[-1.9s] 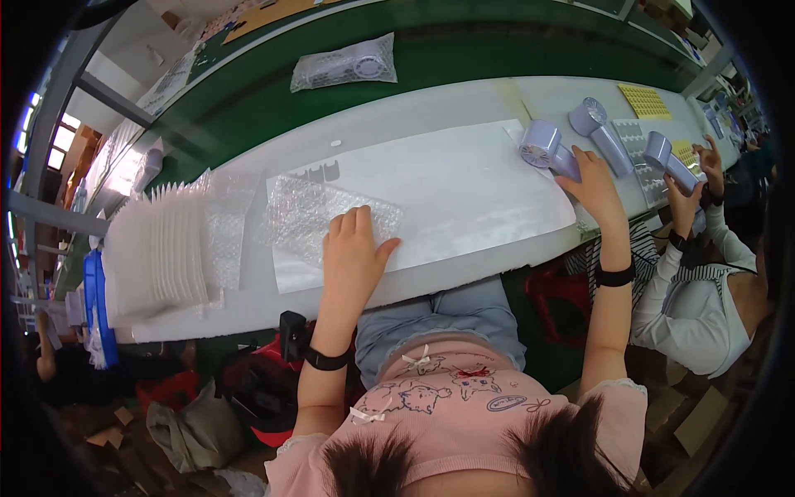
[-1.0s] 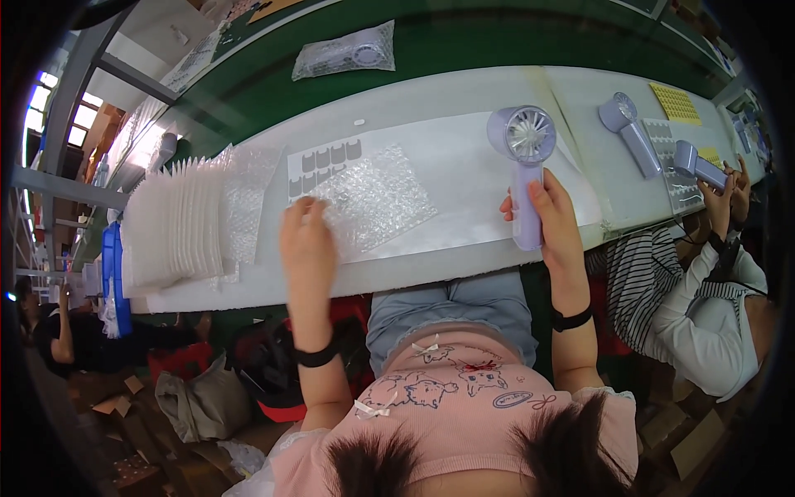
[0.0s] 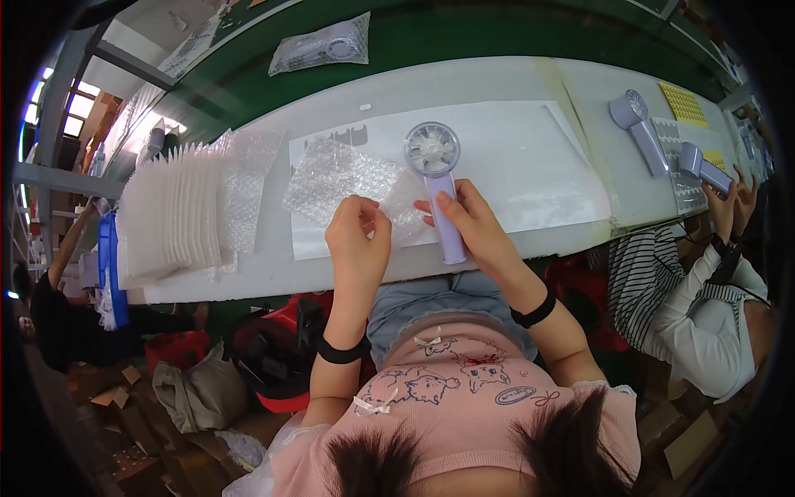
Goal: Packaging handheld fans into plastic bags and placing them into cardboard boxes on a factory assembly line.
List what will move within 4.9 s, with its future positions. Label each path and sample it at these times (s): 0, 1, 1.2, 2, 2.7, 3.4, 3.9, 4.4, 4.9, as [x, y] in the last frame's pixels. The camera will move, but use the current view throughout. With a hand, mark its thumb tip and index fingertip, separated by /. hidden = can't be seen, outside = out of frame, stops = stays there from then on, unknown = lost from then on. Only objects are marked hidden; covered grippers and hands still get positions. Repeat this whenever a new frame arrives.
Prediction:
lavender handheld fan: [440, 184] [430, 217] [431, 211] [466, 173] [519, 179] [515, 182] [515, 182] [502, 179] [448, 200]
clear bubble wrap bag: [348, 189] [341, 187] [335, 212] [349, 216] [342, 166] [360, 166] [343, 172] [360, 184] [354, 180]
left hand: [384, 214]/[378, 212] [397, 218]/[388, 203] [424, 235]/[424, 194] [404, 206]/[386, 194] [362, 218]/[364, 193] [358, 229]/[362, 212] [385, 227]/[386, 215] [403, 199]/[397, 201] [397, 194]/[393, 199]
right hand: [439, 194]/[432, 189] [448, 250]/[457, 216] [451, 239]/[457, 205] [466, 181]/[498, 144] [531, 191]/[558, 147] [483, 239]/[472, 218] [423, 239]/[407, 221] [530, 200]/[529, 164] [477, 229]/[477, 190]

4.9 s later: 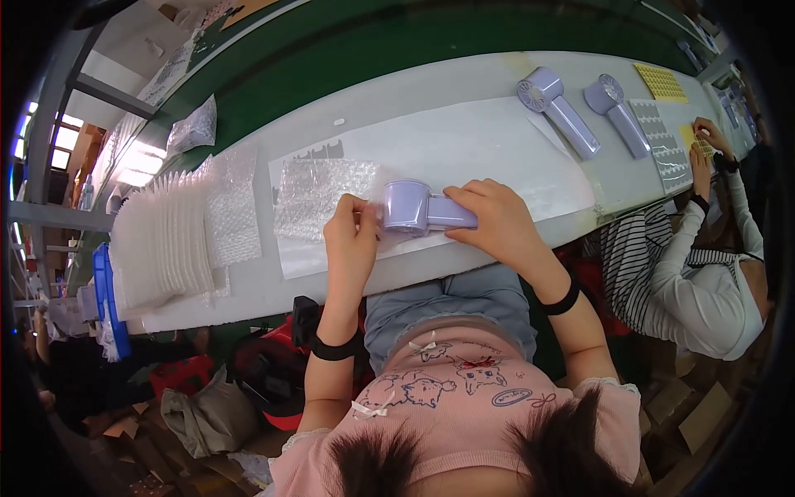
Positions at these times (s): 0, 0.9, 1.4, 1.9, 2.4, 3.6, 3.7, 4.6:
lavender handheld fan: [425, 209] [408, 193] [431, 187] [428, 184] [357, 221] [382, 80] [389, 46] [385, 34]
clear bubble wrap bag: [330, 199] [337, 215] [332, 210] [379, 225] [398, 241] [227, 144] [301, 64] [367, 28]
clear bubble wrap bag: [235, 207] [235, 207] [235, 207] [235, 207] [235, 207] [235, 207] [234, 203] [339, 182]
left hand: [374, 209]/[370, 214] [424, 215]/[381, 164] [420, 207]/[382, 174] [417, 215]/[388, 193] [417, 232]/[273, 181] [285, 183]/[243, 151] [267, 208]/[239, 186] [304, 235]/[315, 212]
right hand: [455, 235]/[451, 197] [426, 219]/[420, 198] [430, 206]/[438, 160] [424, 214]/[423, 162] [439, 194]/[436, 164] [376, 71]/[359, 22] [368, 40]/[343, 17] [338, 44]/[350, 29]

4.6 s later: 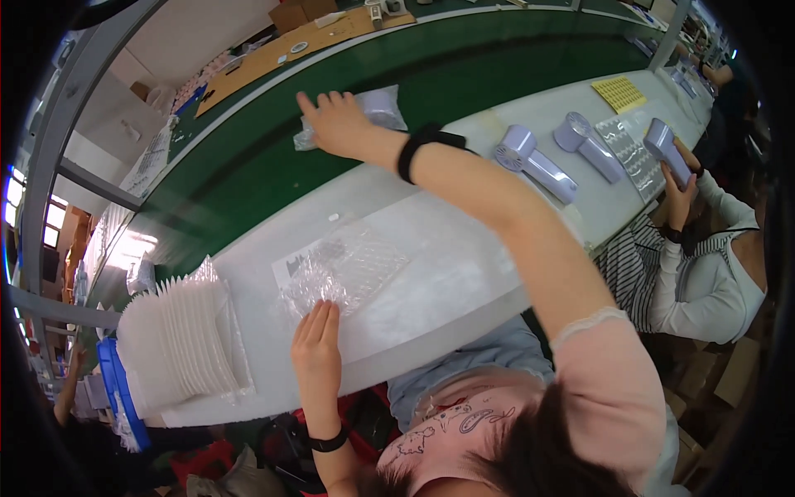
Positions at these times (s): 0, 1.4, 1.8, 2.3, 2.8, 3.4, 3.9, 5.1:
lavender handheld fan: [363, 114] [179, 245] stops
clear bubble wrap bag: [353, 118] [177, 245] stops
lavender handheld fan: [532, 162] [487, 235] [484, 243] [468, 263] [440, 267] [417, 303] [412, 293] [367, 290]
clear bubble wrap bag: [344, 270] [370, 278] [358, 282] [342, 303] [342, 304] [334, 309] [330, 324] [405, 289]
left hand: [323, 328]/[330, 305] [328, 345]/[334, 333] [419, 294]/[402, 268] [407, 310]/[395, 312] [373, 307]/[371, 310] [378, 310]/[374, 304] [416, 315]/[385, 271] [438, 297]/[301, 293]
right hand: [320, 131]/[329, 114] [499, 223]/[470, 230] [498, 230]/[471, 239] [479, 253]/[453, 263] [436, 275]/[426, 266] [443, 324]/[432, 288] [457, 292]/[434, 240] [433, 282]/[423, 254]

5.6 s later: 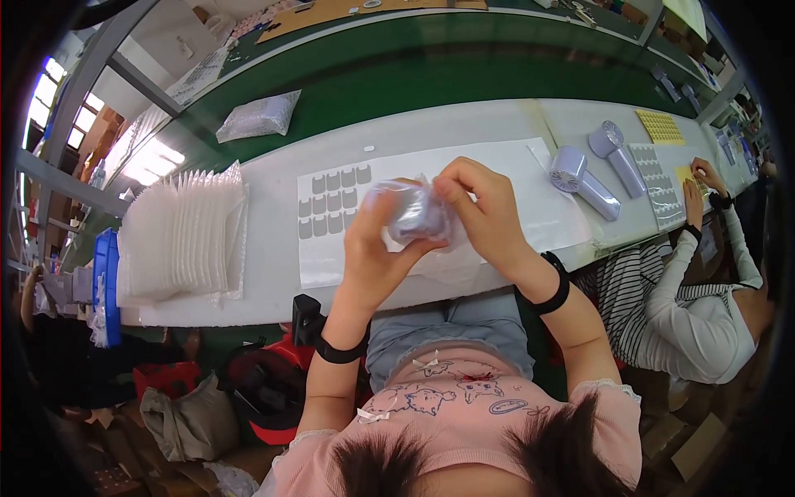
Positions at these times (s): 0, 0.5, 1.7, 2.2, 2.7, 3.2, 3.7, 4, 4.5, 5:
lavender handheld fan: [412, 214] [456, 170] [423, 60] [390, 74] stops
clear bubble wrap bag: [420, 221] [452, 173] [415, 60] [384, 74] stops
lavender handheld fan: [581, 180] [581, 180] [581, 180] [581, 180] [581, 180] [578, 173] [545, 190] [514, 196] [464, 199] [457, 228]
clear bubble wrap bag: hidden hidden [235, 200] [364, 204] [377, 171] [346, 230] [362, 241] stops
left hand: [442, 243]/[392, 174] [483, 204]/[465, 154] [246, 200]/[244, 200] [382, 261]/[387, 261] [377, 228]/[375, 220] [380, 261]/[378, 262] [416, 245]/[412, 243] [419, 242]/[415, 244] [419, 238]/[417, 238] [410, 231]/[406, 230]
right hand: [441, 178]/[445, 188] [465, 87]/[450, 105] [415, 66]/[399, 53] [418, 116]/[410, 96] [528, 220]/[521, 203] [590, 194]/[600, 171] [559, 179]/[529, 186] [524, 186]/[496, 195] [456, 210]/[452, 207] [479, 258]/[481, 227]

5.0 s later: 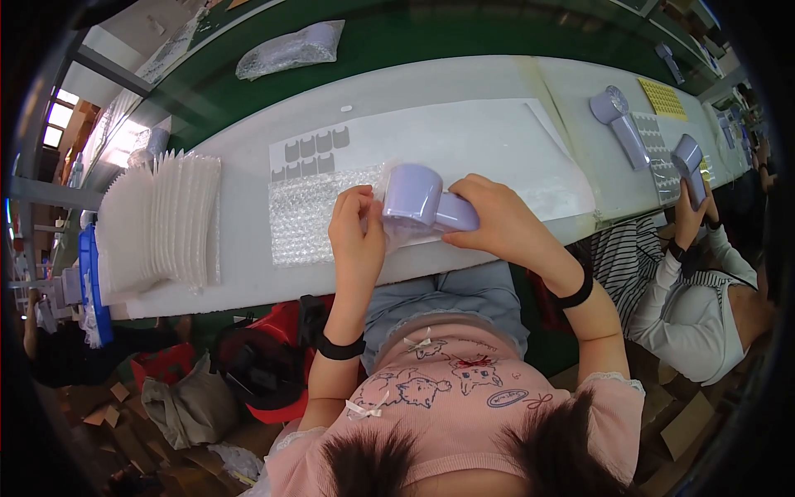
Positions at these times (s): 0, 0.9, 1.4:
lavender handheld fan: [426, 204] [438, 188] [449, 193]
clear bubble wrap bag: [325, 215] [334, 232] [375, 236]
left hand: [375, 204]/[371, 203] [417, 210]/[399, 162] [396, 194]/[388, 175]
right hand: [452, 237]/[455, 200] [419, 209]/[425, 153] [433, 218]/[424, 165]

